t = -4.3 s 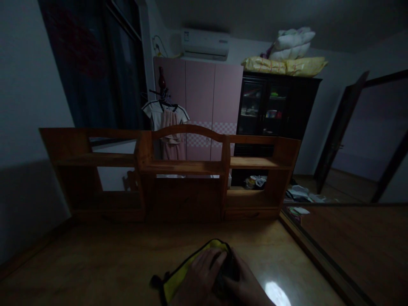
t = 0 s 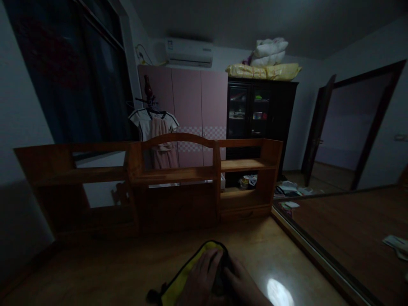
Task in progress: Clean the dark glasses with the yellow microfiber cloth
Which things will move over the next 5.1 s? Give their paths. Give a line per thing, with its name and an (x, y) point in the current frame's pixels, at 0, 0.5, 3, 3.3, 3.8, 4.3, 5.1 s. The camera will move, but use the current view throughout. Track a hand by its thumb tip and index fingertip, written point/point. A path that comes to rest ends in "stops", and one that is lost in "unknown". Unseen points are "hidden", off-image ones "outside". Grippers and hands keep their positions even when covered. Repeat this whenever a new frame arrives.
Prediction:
yellow microfiber cloth: (189, 275) (186, 281) (183, 284) (183, 283) (185, 281) stops
left hand: (224, 290)/(221, 253) (220, 286)/(219, 252) (223, 287)/(221, 253) (220, 285)/(222, 254) (221, 287)/(223, 254) (222, 288)/(220, 252) (218, 283)/(220, 252)
right hand: (224, 268)/(218, 252) (224, 263)/(220, 251) (222, 277)/(214, 255) (221, 270)/(216, 255) (222, 268)/(216, 254) (221, 267)/(215, 259) (224, 273)/(220, 248)

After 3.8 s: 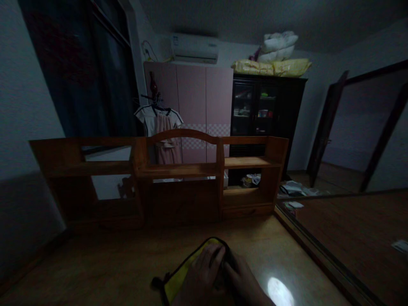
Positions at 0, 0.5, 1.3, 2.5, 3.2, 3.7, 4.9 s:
right hand: (223, 262)/(218, 249) (223, 262)/(217, 253) (226, 267)/(222, 243) (226, 269)/(217, 247) (223, 262)/(220, 250) (225, 257)/(225, 258) (226, 258)/(223, 253)

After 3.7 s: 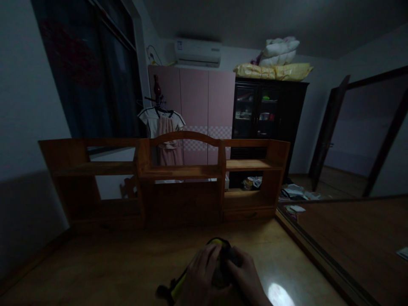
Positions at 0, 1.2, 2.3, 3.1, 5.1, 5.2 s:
yellow microfiber cloth: (187, 279) (186, 274) (187, 278) (187, 277) (190, 272) (194, 269)
left hand: (227, 280)/(221, 248) (224, 278)/(220, 247) (229, 284)/(224, 250) (229, 289)/(225, 253) (217, 274)/(224, 248) (219, 272)/(229, 255)
right hand: (226, 259)/(225, 261) (226, 260)/(223, 255) (225, 262)/(220, 261) (224, 268)/(220, 249) (226, 258)/(220, 250) unknown

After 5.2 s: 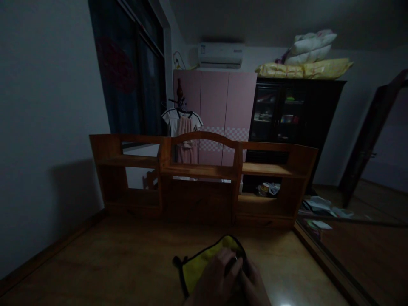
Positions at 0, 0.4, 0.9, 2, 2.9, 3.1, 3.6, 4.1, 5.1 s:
dark glasses: (233, 272) (237, 268) (235, 275) (232, 273) (234, 273) (233, 273) (218, 247) (224, 255) (233, 273)
yellow microfiber cloth: (204, 265) (219, 255) (223, 252) outside outside outside (219, 286) (217, 284) (214, 280)
left hand: (229, 274)/(241, 259) (235, 281)/(244, 261) (236, 296)/(234, 251) (237, 285)/(232, 249) (230, 288)/(232, 251) (228, 287)/(232, 250) (218, 256)/(213, 231) (227, 268)/(221, 238) (237, 290)/(240, 257)

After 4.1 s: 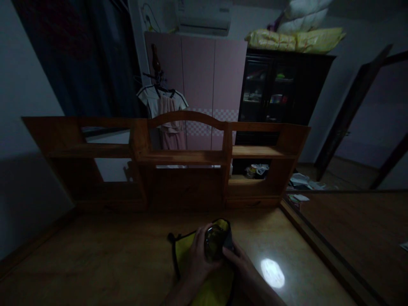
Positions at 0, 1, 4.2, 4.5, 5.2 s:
dark glasses: (215, 242) (224, 259) (207, 236) (207, 236) (214, 241)
yellow microfiber cloth: (208, 274) (205, 267) (219, 268) (219, 268) (209, 264)
left hand: (218, 254)/(211, 226) (228, 274)/(231, 245) (207, 225)/(207, 229) (207, 227)/(208, 229) (222, 253)/(211, 226)
right hand: (226, 248)/(219, 234) (230, 253)/(225, 247) unknown

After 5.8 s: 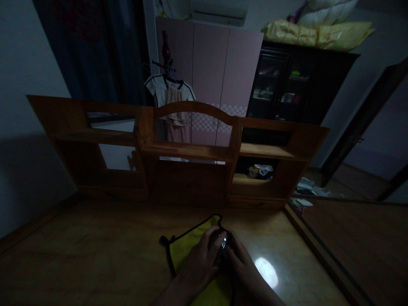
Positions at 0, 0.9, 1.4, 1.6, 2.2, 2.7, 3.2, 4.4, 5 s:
dark glasses: (220, 247) (223, 254) (225, 254) (226, 253) (228, 252) (226, 250) (225, 253) (226, 249) (225, 249)
left hand: (212, 261)/(226, 234) (218, 269)/(229, 236) (211, 266)/(232, 244) (213, 263)/(235, 246) (217, 268)/(235, 243) (215, 268)/(232, 239) (216, 269)/(235, 245) (223, 269)/(235, 244) (215, 263)/(236, 247)

